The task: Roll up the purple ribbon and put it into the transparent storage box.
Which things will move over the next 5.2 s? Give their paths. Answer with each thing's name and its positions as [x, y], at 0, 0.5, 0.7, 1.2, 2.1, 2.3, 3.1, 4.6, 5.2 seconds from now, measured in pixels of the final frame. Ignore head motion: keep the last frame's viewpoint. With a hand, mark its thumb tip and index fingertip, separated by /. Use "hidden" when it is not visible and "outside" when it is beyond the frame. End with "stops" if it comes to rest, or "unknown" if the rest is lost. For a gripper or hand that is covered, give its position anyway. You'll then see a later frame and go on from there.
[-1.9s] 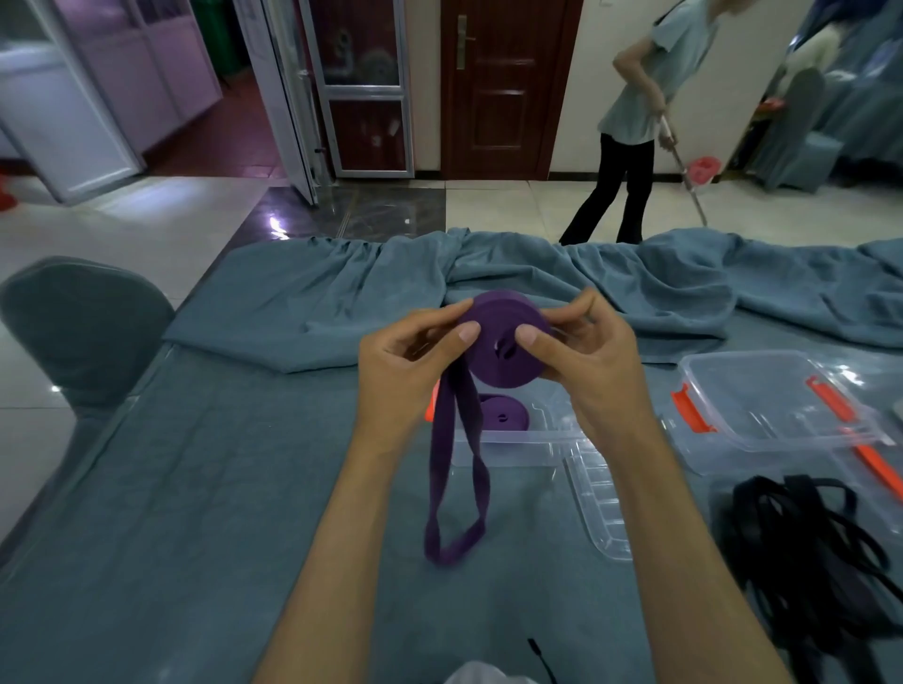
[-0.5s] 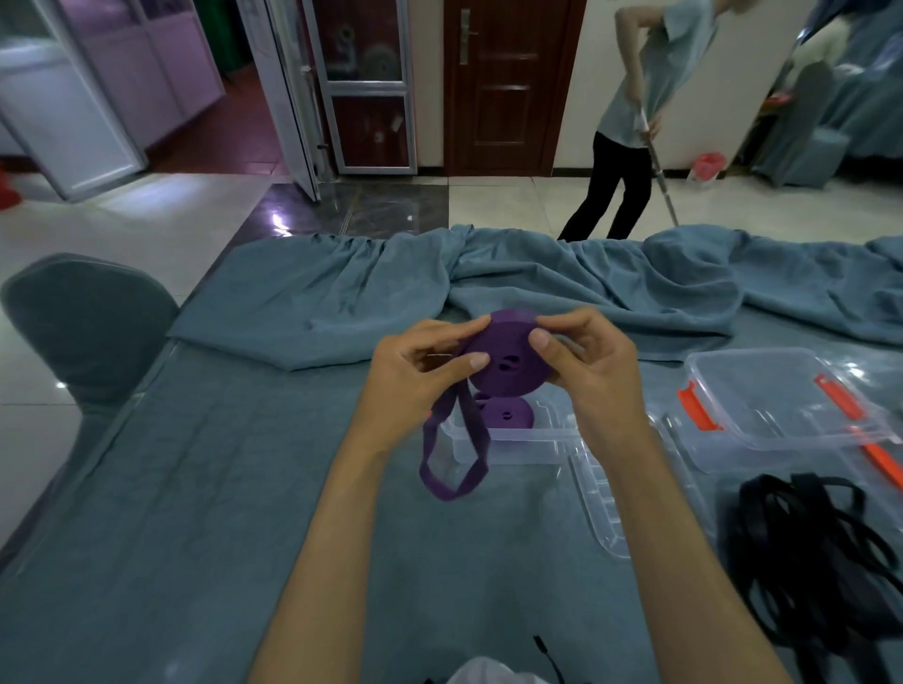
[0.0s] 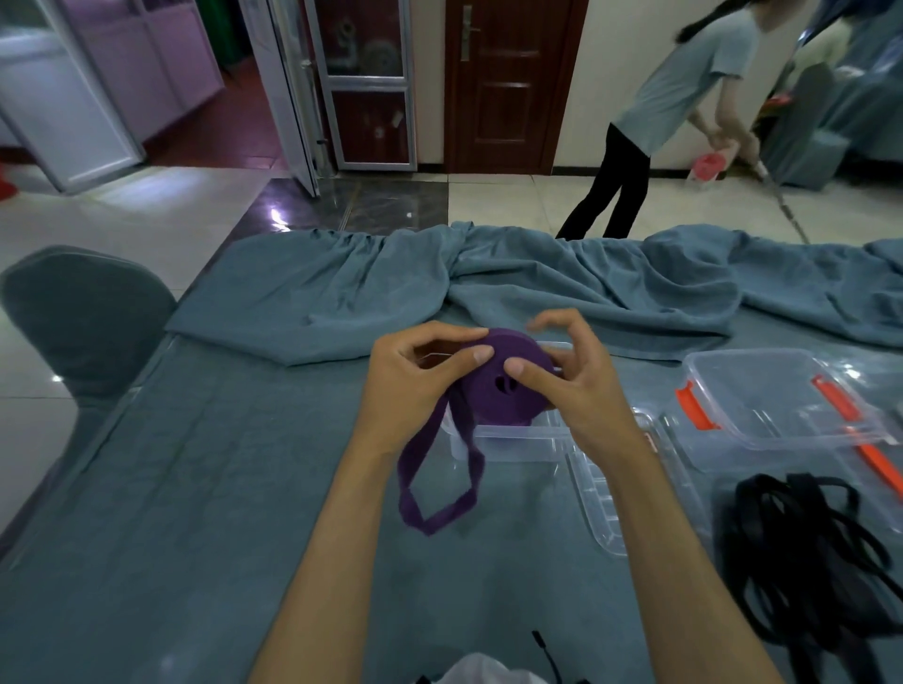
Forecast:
purple ribbon roll: [505, 375] [517, 367] [520, 360] [531, 355] [537, 362] [535, 363] [499, 397] [497, 382] [513, 378]
left hand: [488, 349]/[483, 326] [447, 466]/[432, 415] [428, 492]/[421, 445] [427, 486]/[421, 487] [393, 478]/[382, 491] [408, 493]/[392, 494] [469, 390]/[467, 368] [483, 370]/[465, 338] [478, 373]/[486, 336]
right hand: [507, 361]/[526, 333] [524, 343]/[533, 313] [527, 335]/[536, 305] [539, 330]/[550, 301] [546, 338]/[556, 311] [541, 339]/[551, 314] [495, 388]/[495, 343] [499, 376]/[522, 338] [517, 372]/[546, 335]

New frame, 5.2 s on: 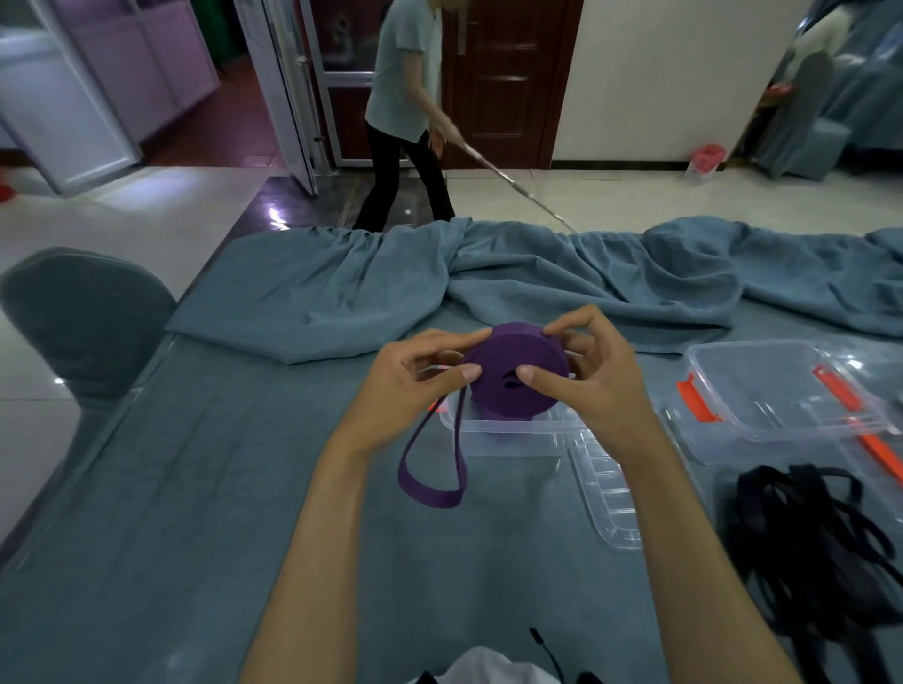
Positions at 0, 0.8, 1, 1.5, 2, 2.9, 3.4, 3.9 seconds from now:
purple ribbon roll: [514, 372] [518, 386] [519, 383] [525, 372] [518, 385] [544, 414] [547, 415] [536, 371]
left hand: [478, 369]/[485, 331] [480, 368]/[487, 335] [479, 369]/[477, 344] [486, 376]/[490, 332] [483, 379]/[479, 350] [502, 403]/[482, 389] [511, 401]/[492, 386] [505, 362]/[494, 356]
right hand: [517, 366]/[546, 329] [522, 386]/[544, 342] [521, 386]/[533, 325] [521, 379]/[544, 324] [537, 370]/[557, 357] [557, 418]/[583, 396] [553, 423]/[570, 381] [541, 378]/[564, 362]

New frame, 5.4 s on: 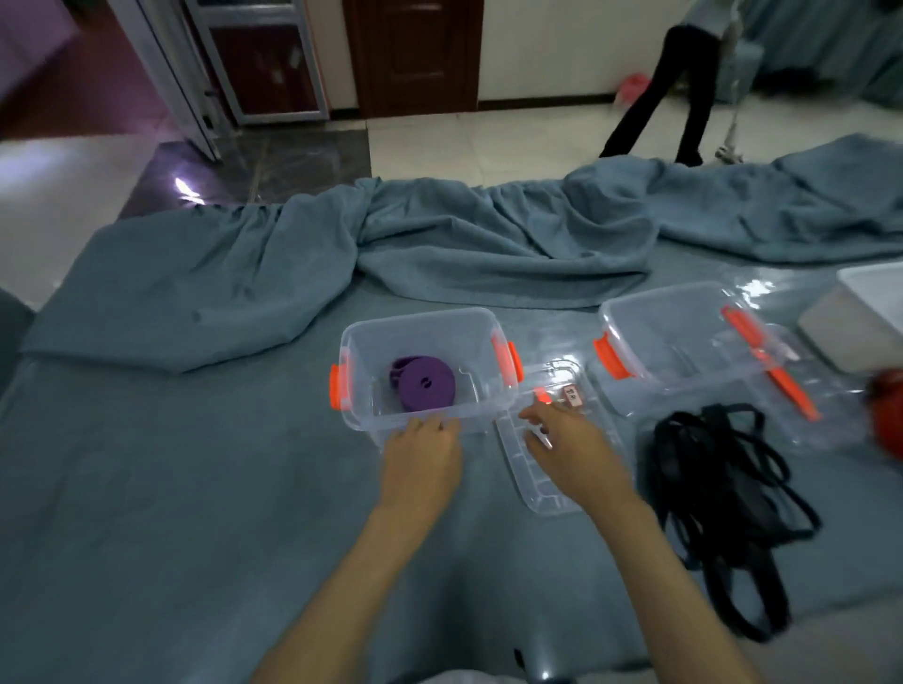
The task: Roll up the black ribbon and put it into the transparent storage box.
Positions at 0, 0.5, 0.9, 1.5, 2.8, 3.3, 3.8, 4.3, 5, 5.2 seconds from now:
black ribbon: [722, 491] [731, 476] [684, 490] [753, 461] [799, 423] [794, 425] [783, 409] [751, 377] [743, 335] [735, 337]
left hand: [446, 436]/[452, 422] [569, 497]/[572, 482] [704, 506]/[691, 471] [803, 359]/[796, 325] outside [891, 342]/[883, 299] [830, 386]/[815, 388] [848, 307]/[827, 335] outside [882, 241]/[900, 245]
right hand: [529, 435]/[522, 417] [678, 491]/[673, 482] [746, 494]/[731, 480] [817, 374]/[824, 337] outside outside outside outside outside outside

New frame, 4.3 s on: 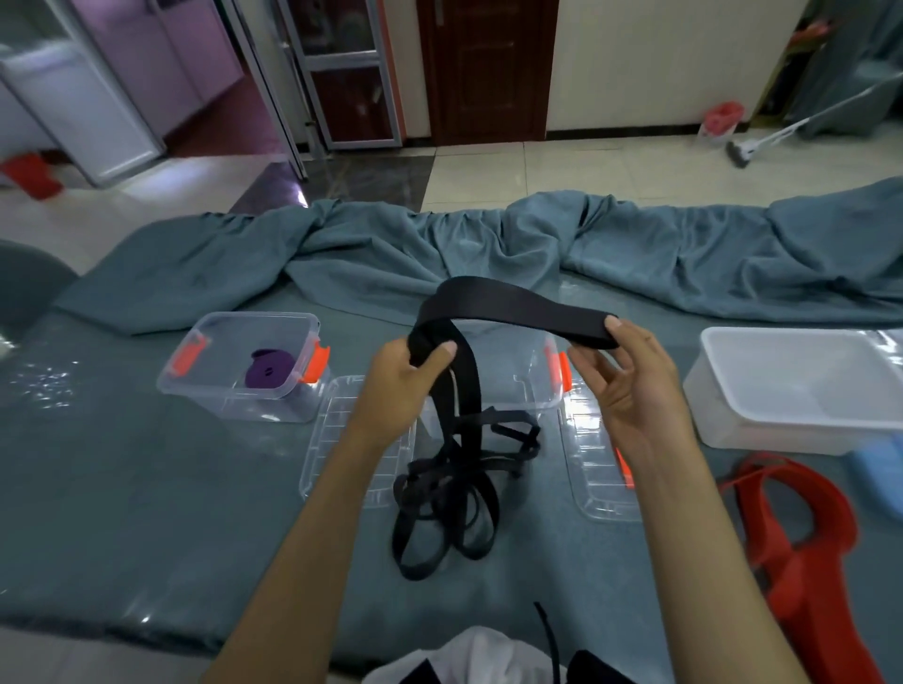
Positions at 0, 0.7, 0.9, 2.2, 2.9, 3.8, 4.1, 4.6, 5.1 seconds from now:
black ribbon: [459, 409] [413, 362] [413, 363] [411, 434] [405, 436] [394, 454] [397, 440] [417, 445] [430, 436]
left hand: [448, 344]/[443, 370] [385, 287]/[397, 281] [388, 279]/[393, 284] [371, 329]/[374, 343] [348, 325]/[344, 323] [331, 289]/[326, 283] [343, 284]/[335, 279] [348, 301]/[341, 298] [387, 348]/[371, 355]
right hand: [601, 325]/[612, 329] [568, 330]/[575, 331] [560, 333]/[567, 331] [509, 386]/[509, 378] [430, 484]/[439, 474] [452, 367]/[438, 371] [455, 360]/[425, 343] [484, 326]/[473, 354] [466, 358]/[505, 364]

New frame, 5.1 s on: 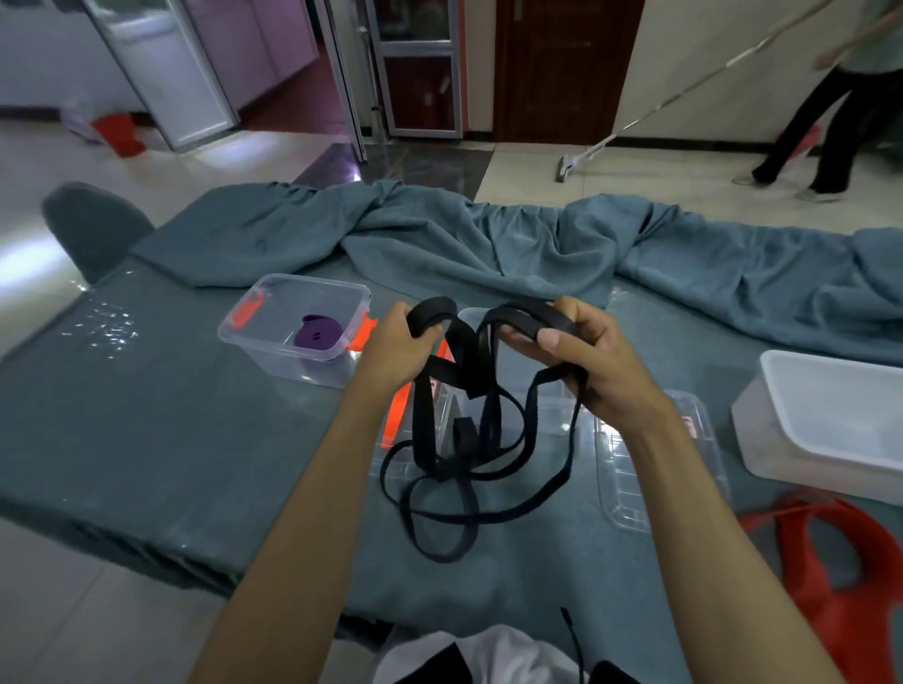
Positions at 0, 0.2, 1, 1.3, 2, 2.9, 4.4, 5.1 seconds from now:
black ribbon: [477, 409] [475, 405] [447, 414] [454, 408] [453, 373] [468, 416] [523, 395] [530, 357]
left hand: [443, 321]/[426, 326] [436, 338]/[421, 344] [429, 309]/[419, 315] [440, 348]/[439, 337] [421, 399]/[415, 378] [440, 418]/[430, 422] [553, 400]/[536, 366] [549, 367]/[538, 341]
right hand: [528, 334]/[565, 346] [563, 329]/[581, 337] [514, 485]/[523, 469] [502, 391]/[488, 391] [611, 358]/[604, 341] [630, 312]/[629, 301] [546, 364]/[558, 352] [554, 334]/[564, 323]

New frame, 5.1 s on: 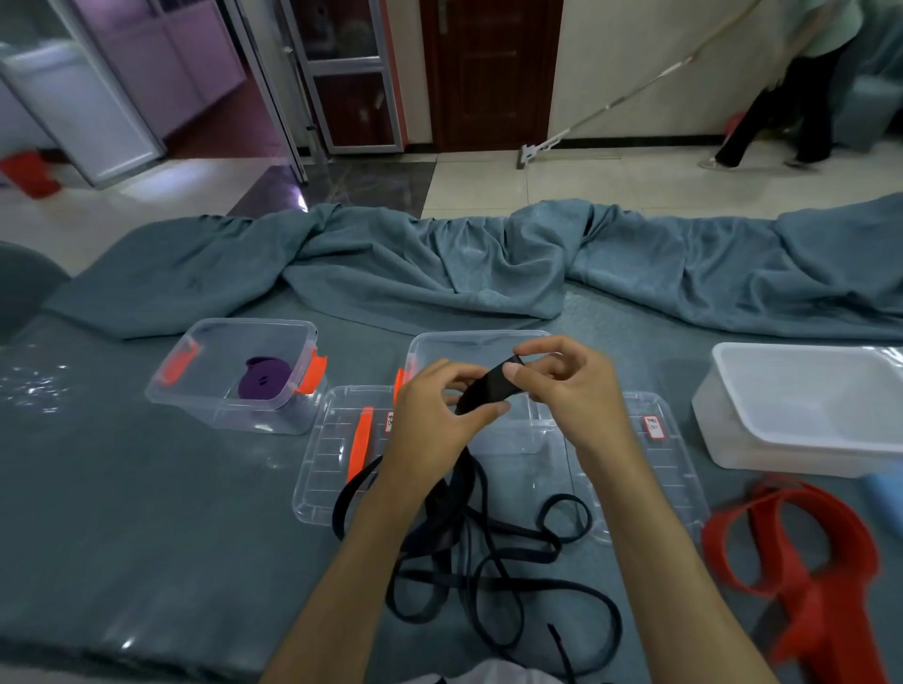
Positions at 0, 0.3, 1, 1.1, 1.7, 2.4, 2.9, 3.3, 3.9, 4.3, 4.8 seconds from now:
black ribbon: [485, 394] [477, 382] [495, 404] [506, 407] [491, 387] [503, 363] [482, 354] [498, 355] [514, 356] [505, 373] [504, 386]
left hand: [506, 403]/[492, 375] [500, 378]/[484, 352] [497, 413]/[493, 380] [498, 421]/[501, 384] [485, 403]/[482, 368] [495, 383]/[489, 347] [464, 348]/[469, 334] [491, 352]/[481, 328] [503, 370]/[499, 330] [487, 382]/[484, 349] [494, 388]/[488, 351]
right hand: [507, 367]/[517, 354] [501, 367]/[500, 388] [508, 408]/[507, 385] [515, 411]/[518, 391] [503, 410]/[514, 385] [519, 371]/[526, 354] [491, 357]/[506, 351] [509, 351]/[523, 344] [533, 350]/[544, 335] [522, 377]/[537, 357] [521, 387]/[542, 387]

